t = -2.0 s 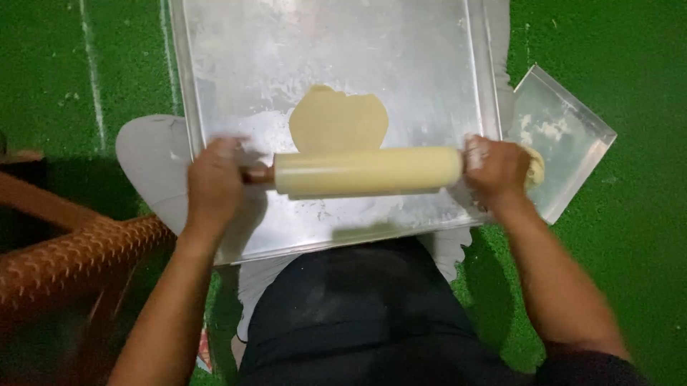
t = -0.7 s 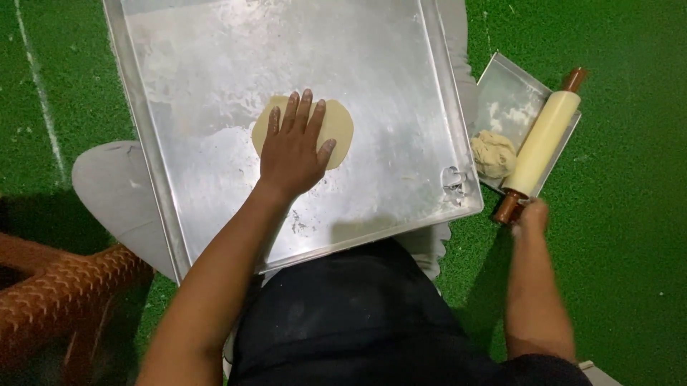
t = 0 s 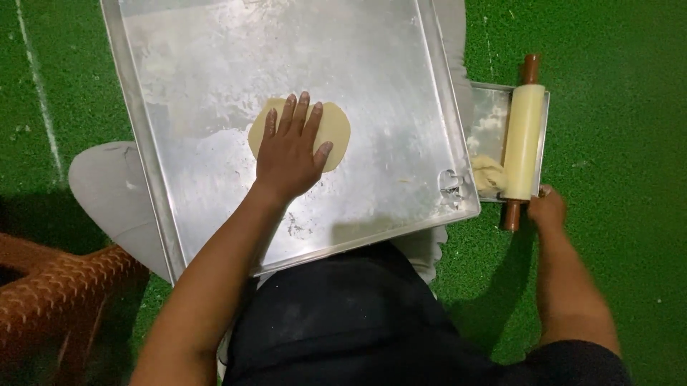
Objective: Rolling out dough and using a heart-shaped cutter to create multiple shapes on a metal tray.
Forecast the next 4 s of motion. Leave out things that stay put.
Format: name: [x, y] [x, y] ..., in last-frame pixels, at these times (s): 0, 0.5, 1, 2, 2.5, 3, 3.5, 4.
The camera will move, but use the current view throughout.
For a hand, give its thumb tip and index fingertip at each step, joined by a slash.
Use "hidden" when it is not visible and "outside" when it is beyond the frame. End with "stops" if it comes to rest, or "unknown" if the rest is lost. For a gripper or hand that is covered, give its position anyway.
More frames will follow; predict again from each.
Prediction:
cream rolling pin with brown handles: [524, 143] [516, 150] [516, 150] [516, 150] [516, 150] [516, 150] [518, 149] [547, 143]
heart-shaped metal cutter: [449, 180] [449, 180] [448, 175] [341, 114] [327, 110] [330, 113] [321, 116] [321, 116]
small metal tray with spare dough: [498, 142] [474, 155] stops
left hand: [328, 142]/[319, 108] [330, 141]/[318, 103] [329, 139]/[320, 106] [316, 130]/[316, 109] [323, 117]/[320, 100] [324, 110]/[320, 94] [243, 119]/[236, 94] [236, 121]/[225, 91]
right hand: [532, 197]/[534, 192] [568, 172]/[580, 168] [443, 192]/[452, 170] [341, 132]/[342, 84] [332, 123]/[335, 69] [341, 135]/[350, 76] [516, 166]/[533, 164] [526, 172]/[552, 168]

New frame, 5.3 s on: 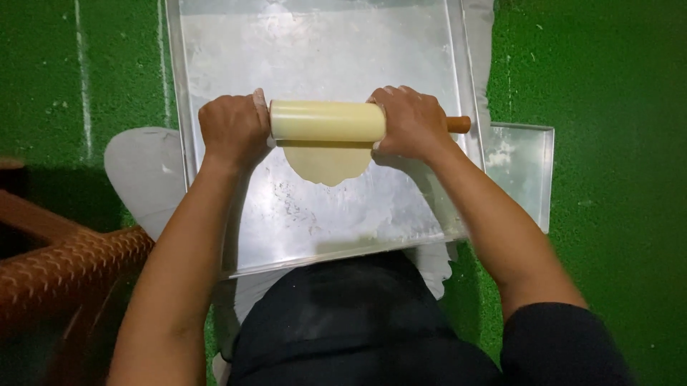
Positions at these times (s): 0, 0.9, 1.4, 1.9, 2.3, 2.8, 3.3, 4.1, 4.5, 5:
cream rolling pin with brown handles: [349, 121] [348, 120] [349, 117] [384, 52] [474, 106] [472, 118] [463, 123] stops
heart-shaped metal cutter: [360, 130] [360, 130] [360, 130] [360, 130] [360, 137] [356, 129] [340, 147] [336, 150] [338, 153] [349, 157]
left hand: [258, 93]/[251, 131] [258, 93]/[255, 127] [257, 92]/[255, 123] [276, 91]/[267, 65] [359, 147]/[361, 128] [367, 139]/[360, 118] [341, 156]/[324, 163] [318, 154]/[329, 143] [338, 161]/[336, 139] [343, 163]/[339, 147]
right hand: [379, 146]/[373, 108] [384, 146]/[376, 111] [384, 141]/[379, 110] [419, 119]/[427, 60] [476, 165]/[447, 139] [472, 174]/[442, 146] [466, 177]/[438, 150] stops

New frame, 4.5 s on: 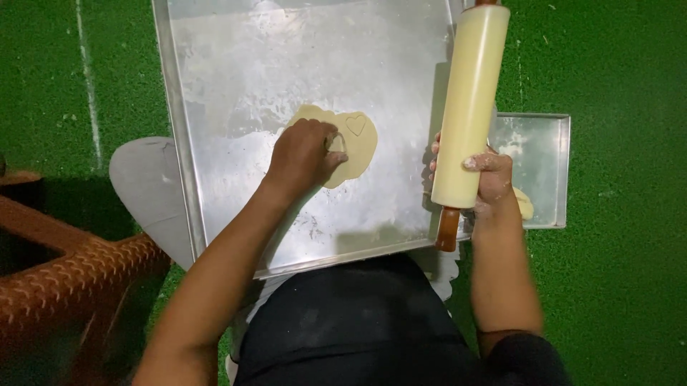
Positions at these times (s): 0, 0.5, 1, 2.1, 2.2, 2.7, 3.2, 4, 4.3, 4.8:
heart-shaped metal cutter: [335, 145] [347, 149] [354, 147] [368, 136] [369, 135] [369, 135] [370, 138] [369, 136] stops
left hand: [337, 153]/[334, 130] [343, 155]/[337, 138] [348, 156]/[347, 151] [361, 147]/[353, 125] [352, 146]/[342, 121] [370, 145]/[367, 118] [367, 144]/[368, 124] [364, 143]/[367, 124] [366, 142]/[369, 123] [365, 142]/[369, 117]

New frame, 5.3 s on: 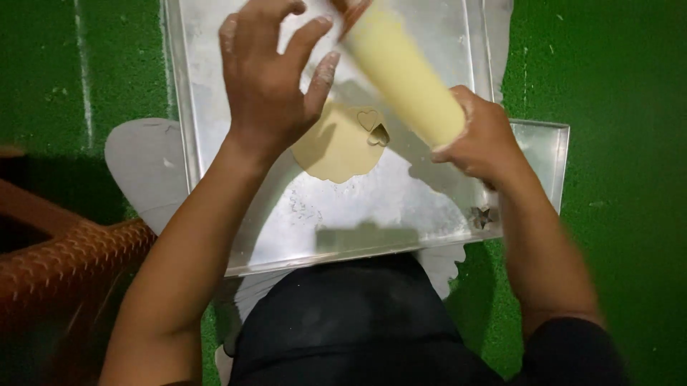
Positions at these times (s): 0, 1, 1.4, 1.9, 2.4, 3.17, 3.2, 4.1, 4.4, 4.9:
cream rolling pin with brown handles: [408, 81] [367, 129] [353, 124] [347, 127] [343, 126] [341, 129] [340, 125] [493, 62] [486, 80] [489, 74]
heart-shaped metal cutter: [378, 135] hidden hidden hidden hidden hidden hidden [368, 138] [370, 138] [325, 117]
left hand: [334, 53]/[324, 21] [275, 95]/[271, 132] [252, 91]/[252, 135] [254, 103]/[249, 140] [252, 100]/[249, 139] [250, 101]/[246, 142] [251, 98]/[246, 140] [363, 151]/[370, 123] [367, 146]/[369, 126] [319, 126]/[327, 103]
right hand: [440, 157]/[439, 109] [404, 150]/[395, 113] [397, 150]/[394, 109] [391, 111]/[399, 112] [387, 110]/[396, 111] [388, 109]/[397, 114] [388, 107]/[397, 112] [528, 87]/[452, 87] [516, 110]/[443, 132] [511, 109]/[444, 130]

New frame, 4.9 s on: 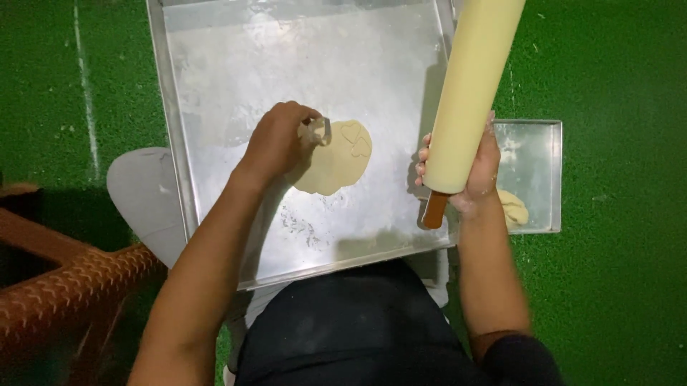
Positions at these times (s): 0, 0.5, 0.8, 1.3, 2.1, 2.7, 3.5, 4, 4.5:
cream rolling pin with brown handles: [472, 81] [461, 80] [457, 81] [455, 85] [454, 83] [453, 82] [451, 83] [451, 82] [441, 73]
heart-shaped metal cutter: [317, 131] [328, 132] [333, 131] [326, 136] [322, 125] [328, 127] stops
left hand: [312, 140]/[318, 118] [323, 142]/[321, 127] [330, 141]/[323, 128] [320, 135]/[327, 121] [316, 132]/[323, 116] [334, 139]/[326, 120] [335, 139]/[326, 119] [334, 139]/[327, 115] [309, 106]/[296, 74]
right hand: [497, 113]/[433, 138] [482, 116]/[425, 140] [479, 118]/[424, 141] [476, 120]/[422, 143] [480, 117]/[424, 139] [479, 113]/[424, 136] [480, 111]/[422, 135] [481, 110]/[423, 134] [471, 106]/[427, 115]

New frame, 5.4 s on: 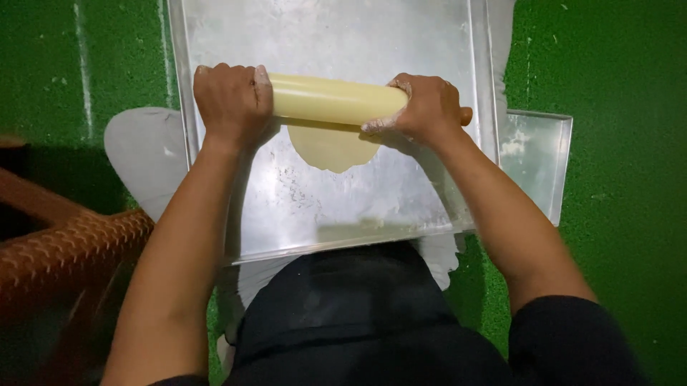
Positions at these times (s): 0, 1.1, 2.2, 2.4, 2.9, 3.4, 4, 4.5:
cream rolling pin with brown handles: [331, 100] [332, 105] [332, 99] [333, 99] [336, 91] [461, 42] [518, 78] [495, 79]
heart-shaped metal cutter: [344, 114] [344, 114] [344, 114] [344, 114] [344, 114] [344, 114] [346, 123] [340, 137]
left hand: [259, 71]/[255, 95] [255, 83]/[258, 110] [258, 79]/[258, 104] [257, 81]/[252, 102] [262, 71]/[260, 100] [341, 117]/[333, 95] [350, 132]/[349, 112] [343, 140]/[342, 128]
right hand: [370, 128]/[392, 100] [371, 129]/[391, 92] [372, 122]/[391, 84] [376, 122]/[392, 85] [377, 107]/[396, 81] [478, 69]/[472, 74] [543, 117]/[474, 125] [519, 118]/[454, 131]

